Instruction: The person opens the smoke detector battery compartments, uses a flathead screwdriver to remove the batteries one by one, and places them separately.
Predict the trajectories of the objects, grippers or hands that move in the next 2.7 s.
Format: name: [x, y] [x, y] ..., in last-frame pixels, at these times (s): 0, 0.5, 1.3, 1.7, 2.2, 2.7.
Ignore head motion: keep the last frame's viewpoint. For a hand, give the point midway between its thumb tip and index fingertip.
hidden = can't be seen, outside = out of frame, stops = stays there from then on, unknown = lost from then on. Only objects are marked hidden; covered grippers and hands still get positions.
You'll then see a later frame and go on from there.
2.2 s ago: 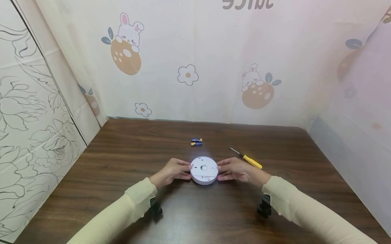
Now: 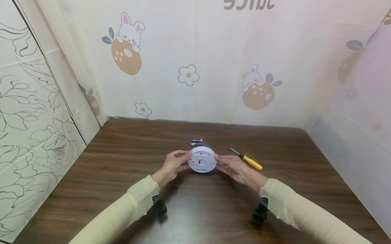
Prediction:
left hand: [197, 153] [196, 153] [200, 159] stops

